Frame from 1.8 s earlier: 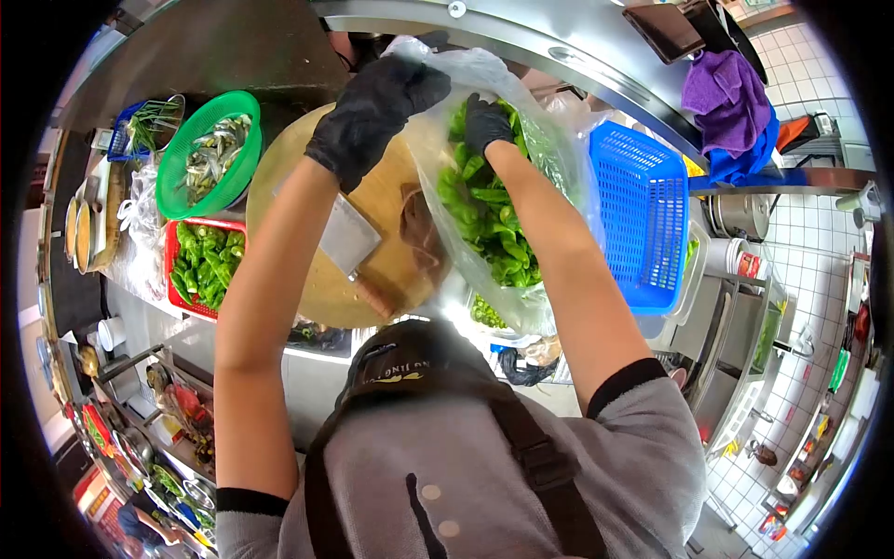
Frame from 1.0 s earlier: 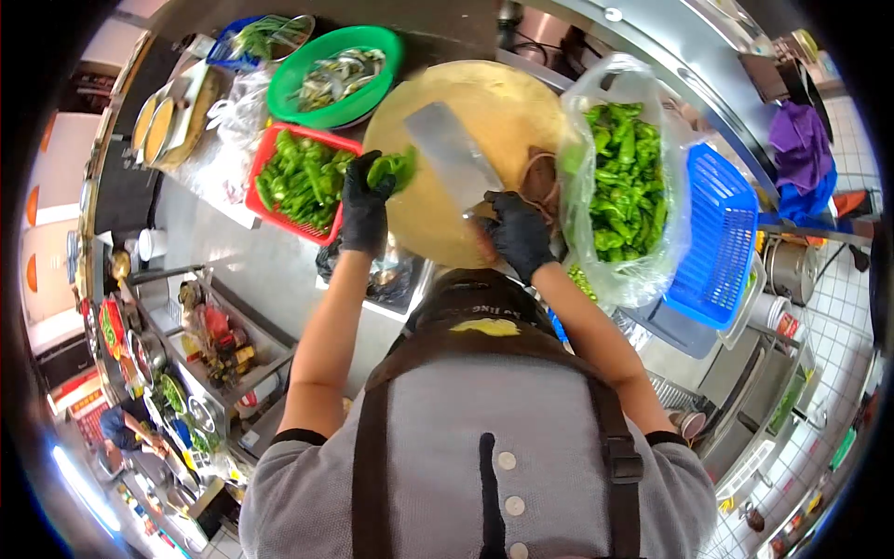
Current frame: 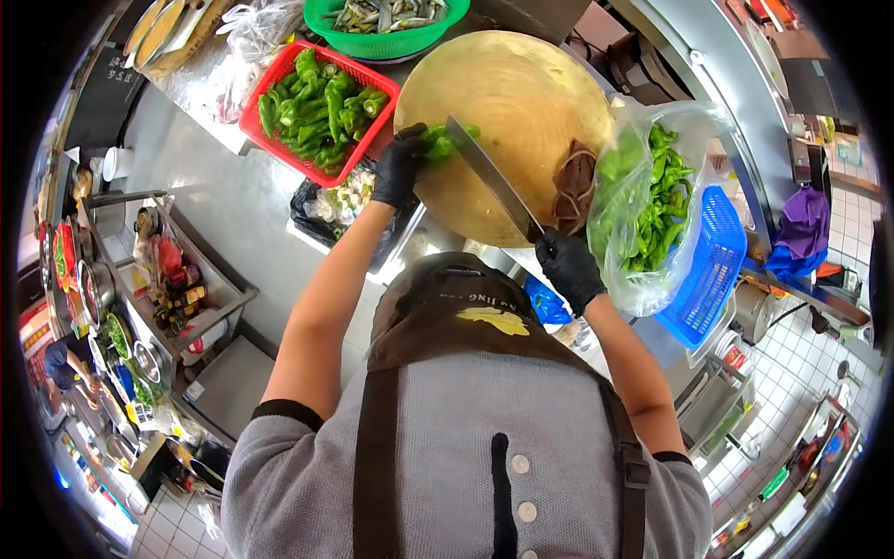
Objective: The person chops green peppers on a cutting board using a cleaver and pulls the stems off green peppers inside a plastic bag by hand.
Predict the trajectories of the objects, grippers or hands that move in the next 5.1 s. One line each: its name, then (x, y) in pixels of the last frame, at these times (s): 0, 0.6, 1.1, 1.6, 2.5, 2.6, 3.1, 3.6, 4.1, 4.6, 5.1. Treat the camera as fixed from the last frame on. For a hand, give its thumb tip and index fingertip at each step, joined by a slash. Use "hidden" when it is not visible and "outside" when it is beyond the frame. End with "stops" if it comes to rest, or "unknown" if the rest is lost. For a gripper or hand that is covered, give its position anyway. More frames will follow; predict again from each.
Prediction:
steel cleaver: (496, 182) (482, 185) (489, 186) (499, 193) (493, 209) (491, 210) (479, 210) (527, 211) (497, 216) (535, 231) (555, 254)
green pepper: (443, 143) (442, 142) (442, 142) (456, 145) (449, 146) (447, 146) (446, 147) (403, 144) (388, 168) (404, 196) (501, 185)
left hand: (423, 151)/(425, 131) (427, 145)/(426, 131) (425, 143)/(426, 129) (434, 162)/(439, 149) (447, 123)/(452, 93) (445, 126)/(450, 101) (437, 139)/(432, 118) (415, 147)/(410, 131) (402, 168)/(398, 151) (410, 187)/(417, 169) (487, 186)/(497, 162)
right hand: (539, 245)/(541, 244) (536, 253)/(532, 234) (529, 237)/(534, 239) (522, 242)/(525, 256) (517, 274)/(520, 273) (511, 278)/(517, 276) (497, 266)/(506, 272) (531, 295)/(534, 273) (494, 291)/(507, 254) (509, 305)/(532, 275) (530, 319)/(552, 289)

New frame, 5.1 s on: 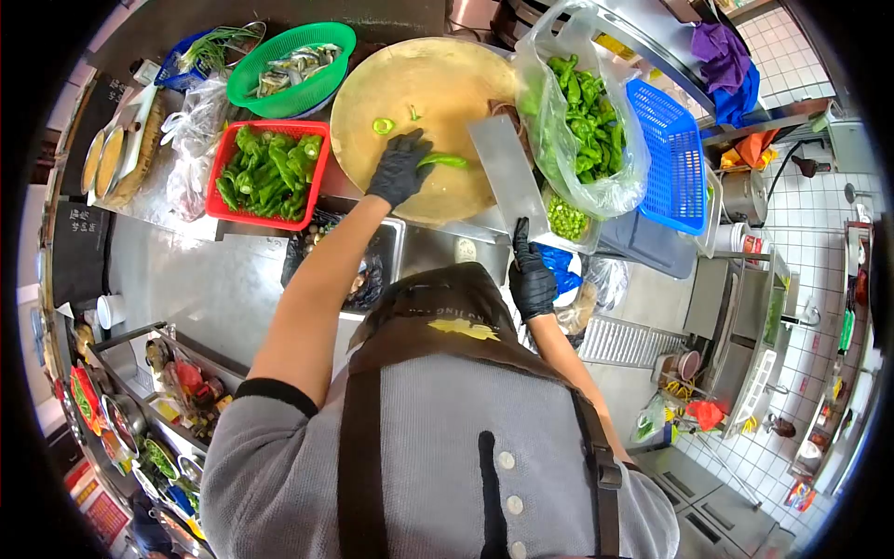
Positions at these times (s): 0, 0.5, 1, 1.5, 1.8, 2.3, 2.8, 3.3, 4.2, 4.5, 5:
steel cleaver: (508, 182) (462, 175) (439, 191) (506, 156) (492, 166) (449, 115) (338, 200) (412, 100) (437, 90) stops
green pepper: (443, 161) (409, 169) (418, 171) (427, 174) (407, 147) (248, 141) hidden hidden hidden hidden hidden
left hand: (430, 164)/(428, 142) (376, 153)/(376, 126) (310, 152)/(308, 126) (401, 170)/(412, 150) (394, 142)/(407, 127) (284, 167)/(276, 131) (242, 243)/(227, 233) (226, 194)/(211, 183) (561, 50)/(572, 35) (567, 30)/(569, 11) (567, 73)/(566, 77)
right hand: (523, 261)/(525, 219) (499, 262)/(495, 217) (476, 259)/(466, 223) (513, 248)/(520, 205) (509, 258)/(509, 214) (480, 183)/(476, 143) (413, 232)/(385, 209) (453, 166)/(439, 125) (574, 69)/(573, 66) (591, 104)/(577, 89) (586, 82)/(588, 70)

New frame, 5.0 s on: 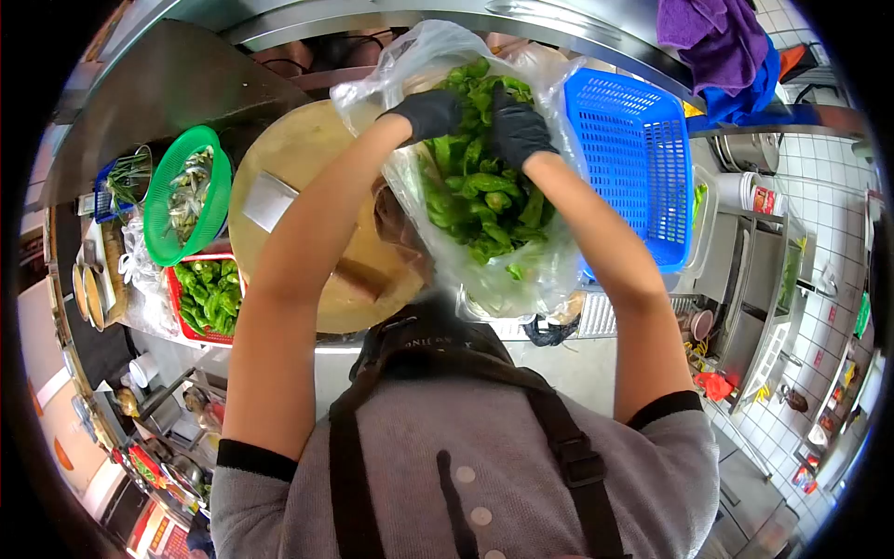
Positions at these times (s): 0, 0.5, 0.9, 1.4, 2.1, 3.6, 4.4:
clear plastic bag of green peppers: (482, 170) (489, 176) (486, 174) (479, 177) (468, 187) (498, 182) (489, 181)
left hand: (452, 119)/(457, 119) (504, 146)/(506, 119) (435, 131)/(439, 120) (417, 241)/(444, 222) (383, 283)/(393, 272) (482, 197)/(517, 198) (406, 236)/(403, 193)
right hand: (488, 118)/(491, 93) (526, 122)/(517, 98) (534, 172)/(538, 148) (491, 154)/(497, 109) (499, 120)/(500, 103) (597, 265)/(592, 251) (572, 291)/(608, 270)

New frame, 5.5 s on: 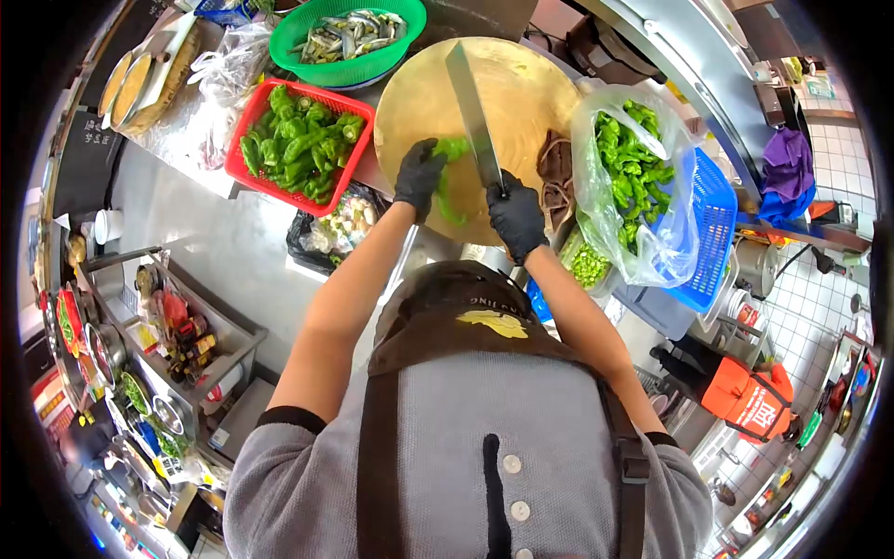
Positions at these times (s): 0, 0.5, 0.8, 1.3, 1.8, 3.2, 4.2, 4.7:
steel cleaver: (475, 119) (456, 114) (496, 111) (446, 162) (440, 156) (545, 172) (468, 169) (516, 151)
green pepper: (448, 158) (448, 155) (445, 148) (426, 148) (423, 149) (453, 152) (454, 162) (455, 168)
left hand: (446, 155)/(438, 143) (445, 154)/(440, 146) (442, 144)/(438, 132) (407, 177)/(403, 156) (402, 175)/(400, 164) (436, 155)/(435, 138) (354, 167)/(341, 150) (428, 172)/(445, 155)
right hand: (493, 186)/(494, 176) (477, 174)/(482, 173) (506, 172)/(509, 173) (485, 221)/(487, 214) (472, 213)/(473, 211) (513, 278)/(538, 243) (476, 271)/(482, 228) (506, 252)/(526, 204)

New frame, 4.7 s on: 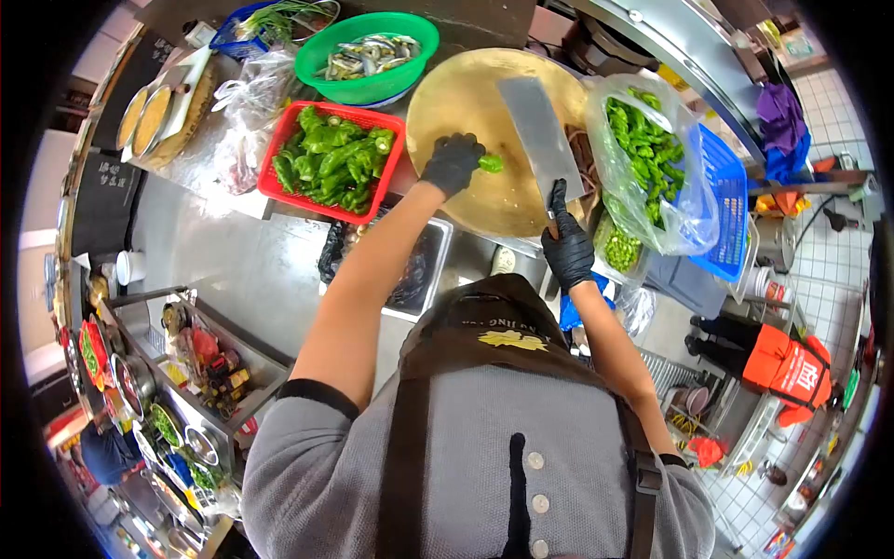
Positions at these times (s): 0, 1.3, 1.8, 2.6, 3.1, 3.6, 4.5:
steel cleaver: (542, 143) (482, 134) (482, 134) (482, 134) (483, 130) (493, 133) (478, 134)
green pepper: hidden hidden (651, 200) (702, 134) (479, 142) (477, 153) (468, 157)
left hand: (465, 169)/(478, 152) (623, 222)/(627, 215) (643, 192)/(649, 170) (672, 148)/(671, 130) (466, 172)/(460, 158) (471, 171)/(465, 162) (457, 177)/(458, 172)
right hand: (548, 233)/(561, 184) (674, 180)/(681, 173) (628, 189)/(624, 174) (694, 141)/(696, 118) (527, 189)/(534, 147) (522, 192)/(519, 176) (509, 189)/(510, 178)

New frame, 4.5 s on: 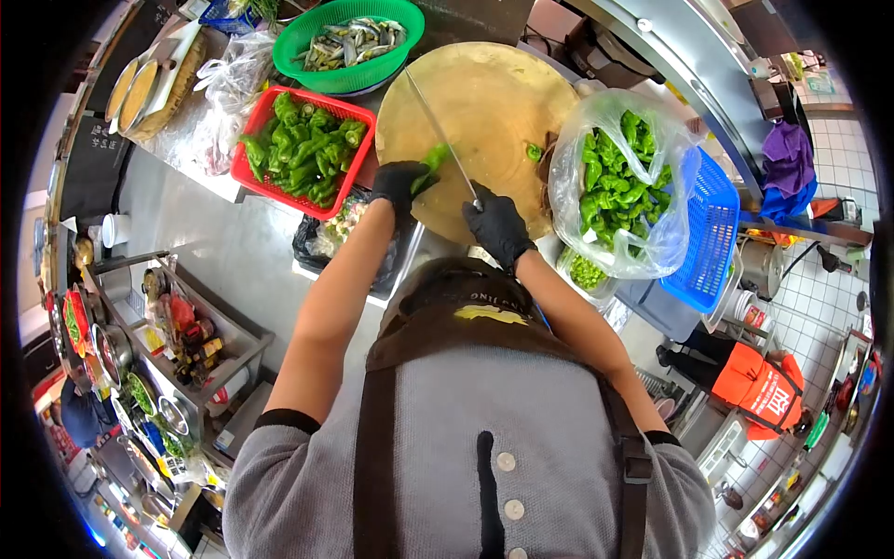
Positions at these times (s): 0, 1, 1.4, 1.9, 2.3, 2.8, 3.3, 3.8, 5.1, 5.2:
steel cleaver: (446, 140) (488, 135) (451, 156) (461, 172) (512, 178) (596, 243) (524, 168) (504, 137) stops
green pepper: (432, 164) (428, 134) (401, 160) (401, 160) (343, 137) hidden hidden hidden hidden hidden
green pepper: hidden hidden hidden hidden hidden hidden hidden (622, 216) (555, 177) (498, 165)
left hand: (424, 180)/(426, 173) (423, 151)/(414, 142) (331, 209)/(325, 200) (359, 181)/(351, 168) (339, 152)/(336, 128) (548, 162)/(544, 134) (400, 226)/(399, 212) (510, 181)/(530, 164) (569, 158)/(567, 135) (518, 153)/(516, 137)
right hand: (468, 205)/(472, 191) (500, 230)/(511, 186) (461, 234)/(467, 190) (467, 271)/(486, 227) (506, 277)/(521, 240) (562, 301)/(589, 275) (538, 263)/(541, 231) (624, 214)/(632, 207) (602, 206)/(606, 187) (550, 196)/(558, 181)

